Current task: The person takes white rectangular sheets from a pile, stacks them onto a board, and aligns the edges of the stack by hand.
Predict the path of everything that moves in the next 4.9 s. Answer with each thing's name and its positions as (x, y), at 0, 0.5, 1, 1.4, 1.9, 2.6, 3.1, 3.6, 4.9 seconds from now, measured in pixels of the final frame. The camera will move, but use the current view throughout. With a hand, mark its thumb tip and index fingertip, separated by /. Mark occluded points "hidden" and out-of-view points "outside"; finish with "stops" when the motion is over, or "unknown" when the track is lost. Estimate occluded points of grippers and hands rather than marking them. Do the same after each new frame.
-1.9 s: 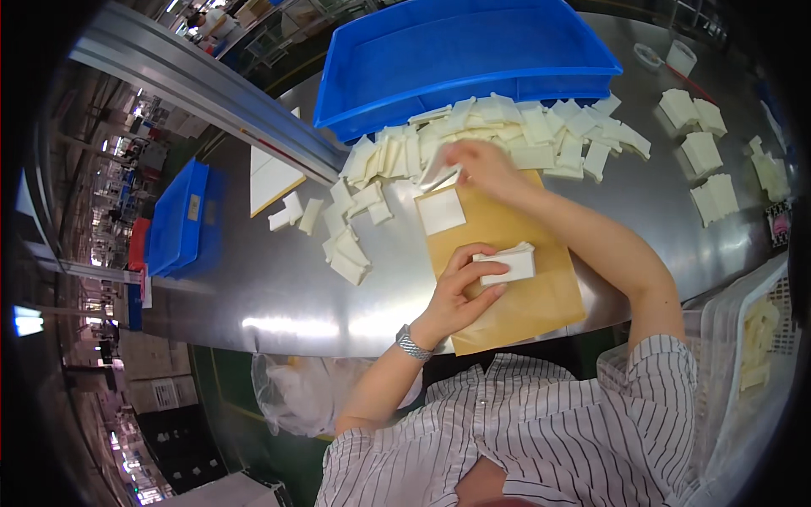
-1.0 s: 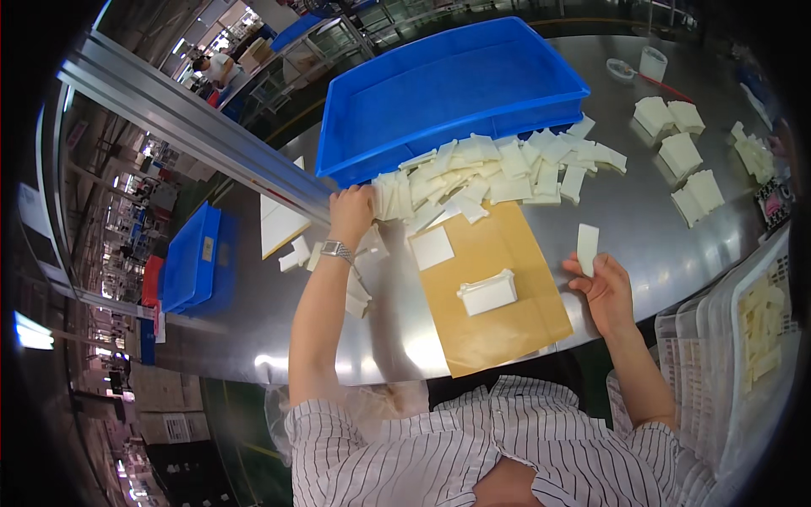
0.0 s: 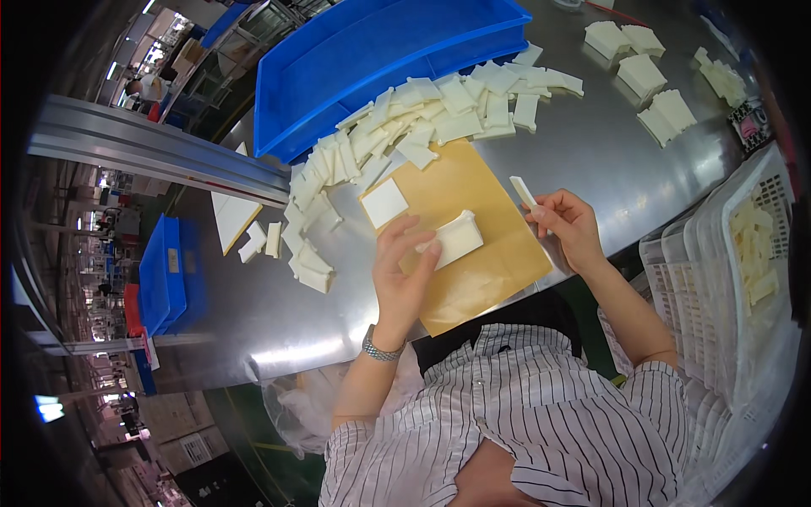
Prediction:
white rectangular pad: (523, 193) (482, 226) (455, 245) (453, 245) (455, 237) (456, 231) (466, 237) (457, 239) (449, 242)
white rectangular pad: (388, 210) (388, 210) (388, 210) (388, 210) (388, 210) (388, 210) (382, 213) (481, 130) (533, 149)
cream rectangular piece: (418, 243) (441, 245) hidden hidden hidden hidden hidden hidden hidden
left hand: (437, 252)/(430, 237) (445, 263)/(425, 228) (448, 261)/(423, 225) (444, 263)/(433, 236) (447, 260)/(441, 241) (458, 250)/(458, 224) (464, 258)/(469, 233) (462, 260)/(458, 232) (372, 260)/(350, 261)
right hand: (537, 210)/(540, 214) (502, 241)/(496, 219) (475, 252)/(459, 227) (473, 252)/(458, 229) (476, 246)/(469, 194) (467, 214)/(467, 210) (391, 198)/(372, 188) (492, 105)/(471, 122) (522, 168)/(541, 154)

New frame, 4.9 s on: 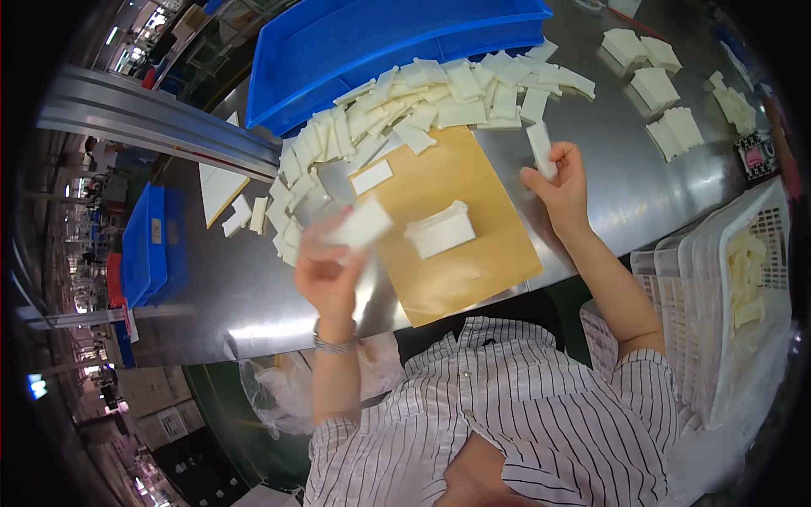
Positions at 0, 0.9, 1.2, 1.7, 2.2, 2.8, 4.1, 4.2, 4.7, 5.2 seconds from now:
stack of white rectangular pieces: (441, 231) (443, 229) (442, 233) (445, 234) (443, 230) (440, 227) (448, 214) (425, 218) (433, 219) (448, 211)
white rectangular pad: (541, 150) (461, 227) (447, 240) (448, 236) (447, 234) (442, 231) (449, 216) (426, 220) (434, 222) (448, 213)
cream rectangular piece: (361, 226) (435, 239) hidden hidden hidden hidden hidden hidden hidden hidden
left hand: (362, 248)/(340, 247) (438, 256)/(426, 224) (439, 257)/(415, 219) (443, 257)/(430, 237) (441, 257)/(433, 237) (445, 253)/(438, 229) (435, 235)/(431, 214) (430, 237)/(427, 217) stops
right hand: (526, 166)/(547, 155) (482, 241)/(472, 220) (466, 249)/(453, 230) (465, 248)/(451, 211) (470, 240)/(463, 206) (471, 232)/(466, 218) (679, 431)/(692, 380) (691, 436)/(712, 397) (702, 434)/(718, 397) (700, 481)/(712, 464)

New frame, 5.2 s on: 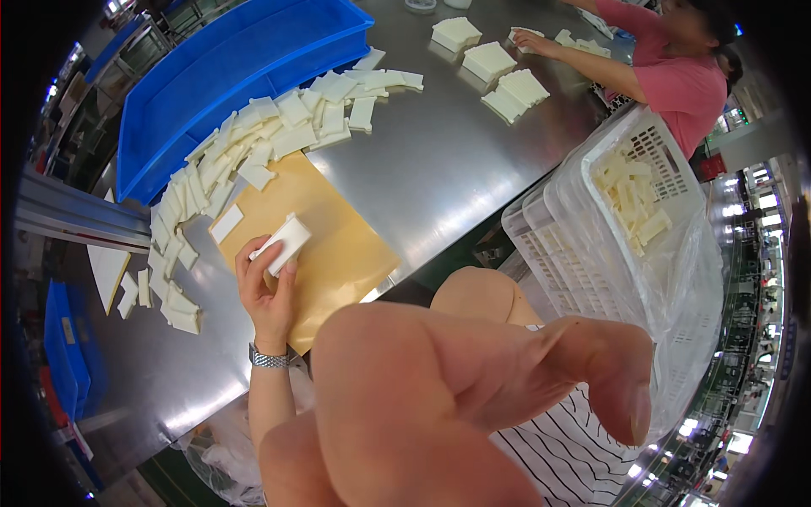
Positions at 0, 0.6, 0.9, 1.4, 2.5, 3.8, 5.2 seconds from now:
stack of white rectangular pieces: (283, 243) (288, 252) (290, 258) (291, 259) (296, 262) (271, 250) (271, 239)
white rectangular pad: (285, 246) (290, 254) (292, 261) (294, 262) (301, 267) (274, 251) (271, 239)
left hand: (281, 275)/(268, 258) (287, 274)/(277, 254) (288, 278)/(276, 256) (289, 279)/(277, 258) (289, 283)/(278, 261) (271, 261)/(249, 248) (244, 245)/(237, 225)
right hand: (587, 392)/(436, 360) (316, 206)/(315, 195) (315, 242)/(306, 217) (303, 257)/(298, 228) (304, 239)/(293, 225) (259, 217)/(256, 218) (257, 201)/(251, 195)

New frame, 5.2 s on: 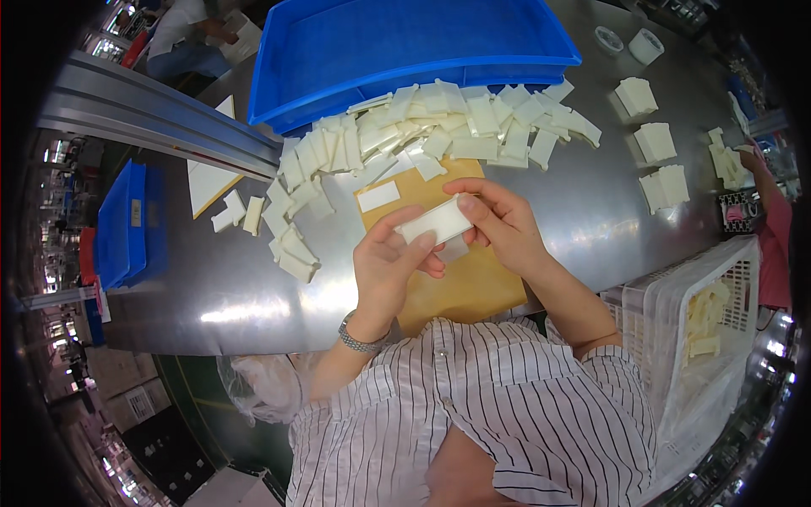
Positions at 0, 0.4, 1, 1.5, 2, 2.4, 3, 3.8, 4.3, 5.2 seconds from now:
stack of white rectangular pieces: (435, 224) (435, 226) (432, 235) (439, 247) (441, 252) (441, 248) (432, 250) stops
white rectangular pad: (435, 224) (435, 226) (431, 234) (442, 253) (443, 258) (443, 253) (435, 256) stops
white rectangular pad: (378, 196) (378, 196) (378, 196) (378, 196) (378, 196) (372, 173) (487, 169) (514, 181) (502, 182) (533, 184)
cream rectangular piece: hidden hidden hidden hidden hidden hidden hidden hidden (286, 158) (367, 218)
left hand: (426, 237)/(420, 209) (437, 237)/(431, 212) (439, 248)/(426, 213) (435, 273)/(440, 253) (436, 280)/(445, 263) (438, 275)/(448, 259) (432, 280)/(433, 265) (312, 163)/(301, 150) (284, 165)/(275, 149) (342, 218)/(355, 193)
right hand: (459, 205)/(447, 188) (455, 227)/(446, 196) (464, 226)/(443, 198) (466, 256)/(446, 200) (462, 224)/(436, 209) (390, 182)/(376, 172) (494, 180)/(493, 167) (501, 198)/(520, 187) (488, 203)/(511, 193) (535, 196)/(536, 192)

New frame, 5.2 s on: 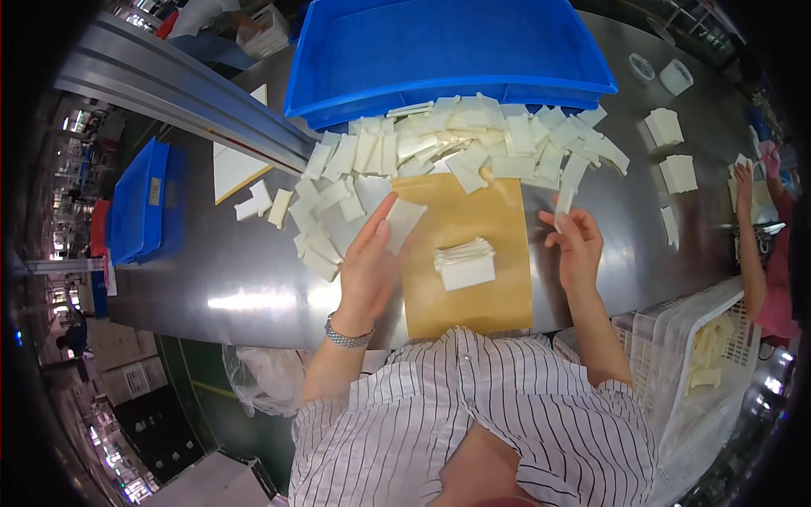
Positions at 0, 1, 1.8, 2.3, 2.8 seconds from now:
white rectangular pad: (564, 205) (527, 200) (471, 273) (469, 273) (470, 264)
cream rectangular piece: (402, 223) (472, 271) hidden hidden hidden
left hand: (378, 221)/(391, 196) (464, 294)/(475, 273) (452, 290)/(446, 247) (456, 290)/(455, 265) (453, 285)/(454, 266)
right hand: (563, 217)/(565, 214) (526, 219)/(529, 213) (483, 288)/(483, 262) (481, 289)/(480, 265) (482, 282)/(489, 237)

